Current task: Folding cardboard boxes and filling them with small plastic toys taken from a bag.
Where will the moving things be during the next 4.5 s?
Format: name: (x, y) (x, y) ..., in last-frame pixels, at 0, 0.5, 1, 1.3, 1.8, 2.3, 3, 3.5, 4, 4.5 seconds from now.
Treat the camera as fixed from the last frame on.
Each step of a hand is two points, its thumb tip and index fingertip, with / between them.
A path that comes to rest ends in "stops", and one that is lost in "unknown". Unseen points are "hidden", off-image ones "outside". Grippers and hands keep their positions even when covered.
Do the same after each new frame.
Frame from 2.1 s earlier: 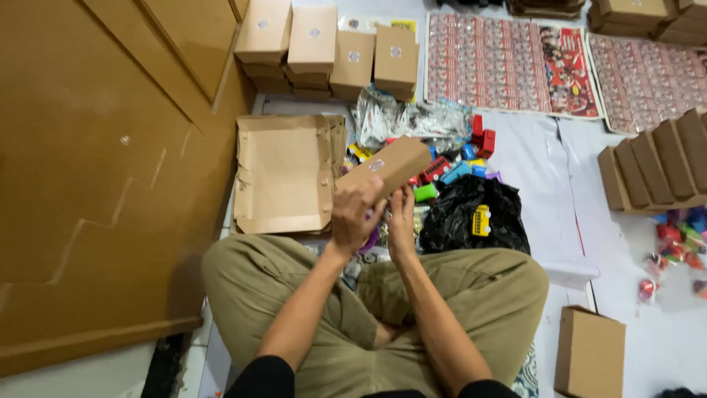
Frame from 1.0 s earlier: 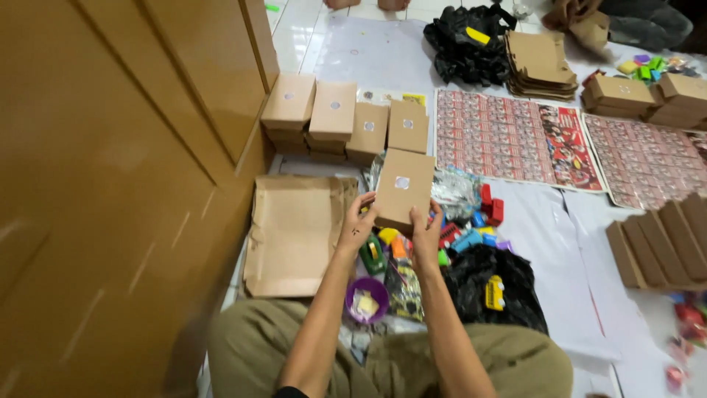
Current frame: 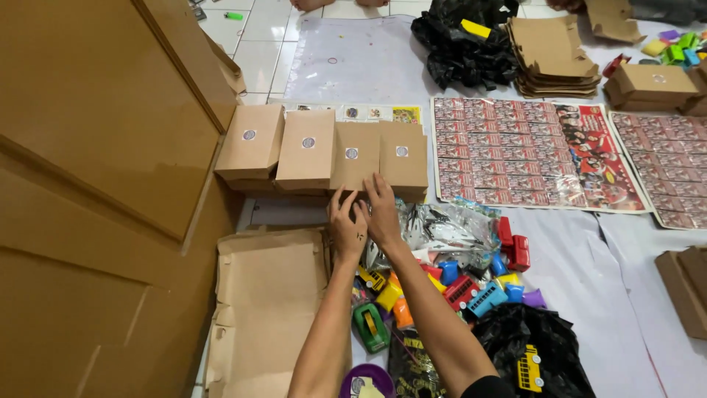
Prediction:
foldable die-cut cardboard box blank: (268, 315) (268, 315) (268, 315) (263, 307) (254, 331) (248, 369) (280, 339) (358, 282) (348, 320) (358, 370)
left hand: (355, 204)/(357, 189) (356, 225)/(361, 216) (336, 292)/(328, 272) (332, 306)/(320, 297) (306, 293)/(310, 297) (286, 281)/(289, 287) (345, 301)/(344, 309) (280, 274)/(284, 260) (308, 272)/(309, 261) (295, 275)/(288, 253)
right hand: (361, 201)/(365, 178) (378, 227)/(377, 214) (389, 282)/(383, 275) (399, 295)/(394, 289) (404, 302)/(398, 297) (400, 302)/(393, 296) (343, 255)/(346, 252) (415, 279)/(419, 255) (427, 283)/(423, 271) (427, 310)/(422, 305)

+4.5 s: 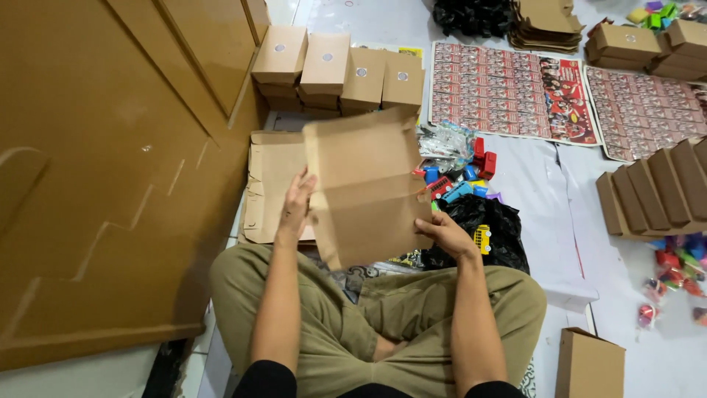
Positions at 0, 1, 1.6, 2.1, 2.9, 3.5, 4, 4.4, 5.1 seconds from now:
foldable die-cut cardboard box blank: (368, 187) (376, 270) (373, 265) (371, 258) (372, 261) (370, 246) (379, 232) (386, 216) (391, 245)
left hand: (314, 177)/(307, 166) (336, 206)/(351, 196) (329, 197)/(345, 198) (347, 196)/(346, 196) (373, 211)/(373, 211) (336, 199)/(336, 198) (330, 190)/(317, 174) (342, 202)/(334, 183) (337, 200)/(353, 199)
right hand: (416, 222)/(412, 220) (429, 218)/(418, 211) (410, 216)/(412, 205) (409, 214)/(412, 204) (388, 213)/(390, 213) (418, 209)/(420, 204) (414, 211)/(417, 214) (424, 215)/(431, 192) (425, 226)/(418, 205)

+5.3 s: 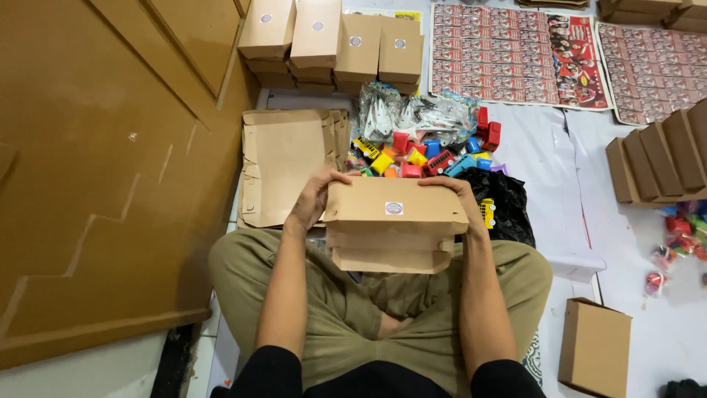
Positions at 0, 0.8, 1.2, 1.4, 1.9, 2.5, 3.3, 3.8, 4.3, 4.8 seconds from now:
foldable die-cut cardboard box blank: (393, 221) (394, 216) (391, 214) (391, 213) (391, 204) (389, 148) (399, 146) (398, 175) (407, 219) (391, 206)
left hand: (329, 172)/(353, 176) (370, 187)/(372, 172) (390, 174)/(386, 179) (385, 169)/(378, 178) (379, 154)/(364, 170) (379, 164)/(365, 144) (336, 153)/(333, 142) (340, 165)/(333, 145) (383, 175)/(383, 170) (360, 167)/(351, 162)
right hand: (426, 202)/(421, 184) (413, 193)/(406, 187) (399, 180)/(407, 182) (408, 174)/(414, 179) (415, 164)/(420, 165) (435, 164)/(437, 165) (416, 190)/(428, 166) (469, 162)/(450, 154) (407, 168)/(410, 139) (422, 160)/(420, 160)

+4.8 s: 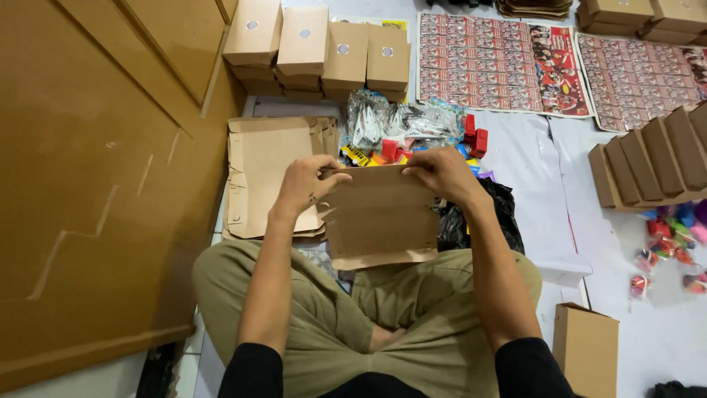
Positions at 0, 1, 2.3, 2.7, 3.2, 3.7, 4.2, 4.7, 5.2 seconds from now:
foldable die-cut cardboard box blank: (381, 217) (375, 192) (383, 222) (373, 226) (365, 227) (378, 222) (385, 205) (375, 210) (372, 206)
left hand: (349, 179)/(339, 174) (343, 178)/(329, 156) (335, 190)/(343, 186) (340, 178)/(336, 178) (378, 198)/(373, 201) (364, 186)/(357, 191) (328, 163)/(335, 148) (321, 170)/(328, 148) (305, 163)/(320, 157)
right hand: (410, 171)/(409, 171) (413, 182)/(415, 170) (425, 197)/(418, 189) (416, 213)/(406, 197) (411, 205)/(402, 182) (410, 199)/(410, 196) (433, 181)/(431, 184) (430, 171)/(425, 169) (435, 207)/(424, 169)

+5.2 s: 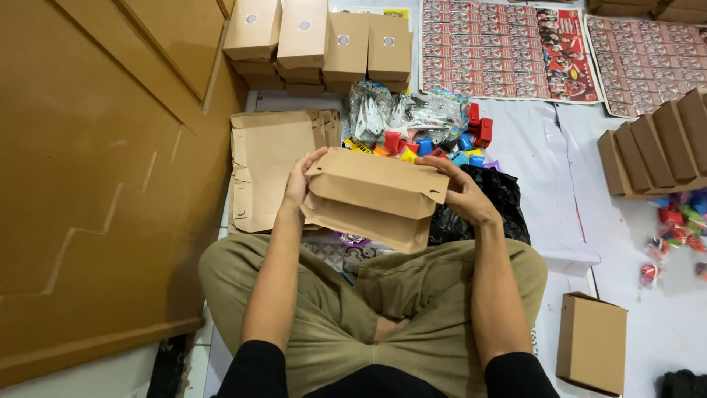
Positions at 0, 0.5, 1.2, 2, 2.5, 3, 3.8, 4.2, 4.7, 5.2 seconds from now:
foldable die-cut cardboard box blank: (373, 197) (392, 177) (384, 206) (371, 223) (384, 226) (392, 192) (383, 222) (383, 200) (381, 201) (384, 209)
left hand: (306, 154)/(322, 148) (350, 179)/(330, 155) (340, 183)/(341, 176) (375, 185)/(371, 190) (374, 187)/(367, 196) (347, 206)/(360, 167) (340, 170)/(335, 160) (330, 164)/(328, 148) (343, 163)/(323, 153) (326, 166)/(326, 146)
right hand: (437, 197)/(426, 158) (438, 159)/(437, 160) (443, 187)/(427, 171) (417, 214)/(403, 200) (413, 194)/(407, 171) (442, 167)/(441, 177) (417, 204)/(422, 196) (417, 190)/(421, 185) (415, 179)/(437, 203) (423, 182)/(429, 164)

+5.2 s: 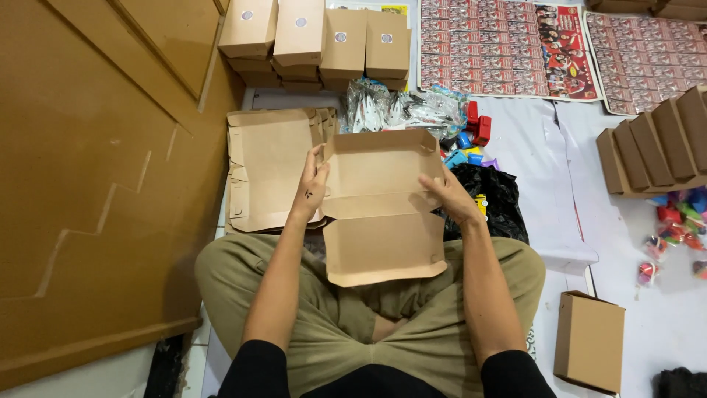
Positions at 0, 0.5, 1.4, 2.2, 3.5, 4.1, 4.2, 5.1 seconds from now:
foldable die-cut cardboard box blank: (383, 207) (382, 208) (382, 216) (389, 204) (387, 202) (383, 209) (383, 208) (380, 191)
left hand: (325, 164)/(326, 144) (325, 155)/(329, 147) (343, 159)/(341, 167) (342, 159)/(354, 149) (336, 160)/(356, 163) (361, 181)/(358, 196) (358, 179)/(360, 189) (333, 158)/(336, 162)
right hand: (423, 180)/(429, 162) (451, 154)/(432, 144) (435, 164)/(426, 153) (446, 155)/(449, 153) (429, 166)/(422, 171) (410, 186)/(414, 192) (410, 182)/(412, 186) (432, 172)/(421, 184)

